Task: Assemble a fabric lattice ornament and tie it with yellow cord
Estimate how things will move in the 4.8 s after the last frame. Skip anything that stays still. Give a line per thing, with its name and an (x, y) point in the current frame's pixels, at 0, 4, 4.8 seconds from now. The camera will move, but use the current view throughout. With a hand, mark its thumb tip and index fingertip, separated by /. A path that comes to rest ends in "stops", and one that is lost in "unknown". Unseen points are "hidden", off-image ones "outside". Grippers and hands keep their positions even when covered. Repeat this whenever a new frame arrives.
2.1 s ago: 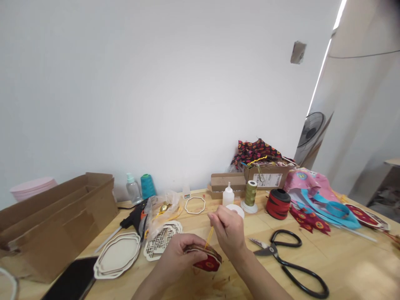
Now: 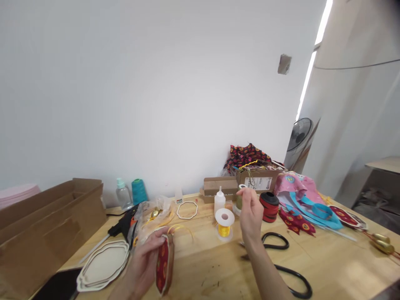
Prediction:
red fabric ornament with wooden frame: (164, 264) (182, 271) hidden
yellow cord piece: (178, 227) (179, 245) (185, 262)
white plastic glue bottle: (219, 202) (225, 228) (206, 198)
left hand: (168, 241)/(169, 231) (181, 248)/(182, 249) (177, 277)/(192, 254)
right hand: (246, 191)/(237, 197) (223, 227)/(224, 208) (205, 198)/(204, 189)

